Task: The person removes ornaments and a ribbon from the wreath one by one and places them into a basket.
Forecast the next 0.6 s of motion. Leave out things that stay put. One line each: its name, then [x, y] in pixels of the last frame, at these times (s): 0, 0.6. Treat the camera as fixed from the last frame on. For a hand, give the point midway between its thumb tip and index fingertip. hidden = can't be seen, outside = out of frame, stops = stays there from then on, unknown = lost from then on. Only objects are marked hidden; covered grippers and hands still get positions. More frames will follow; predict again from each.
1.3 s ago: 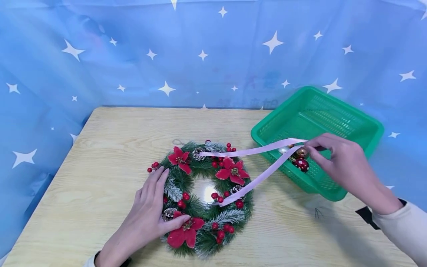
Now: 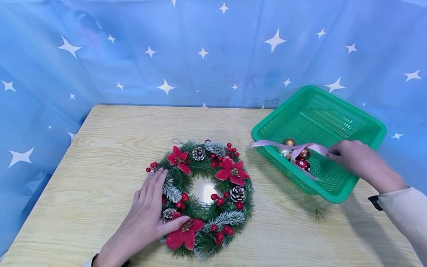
right hand: [332, 155] [317, 145]

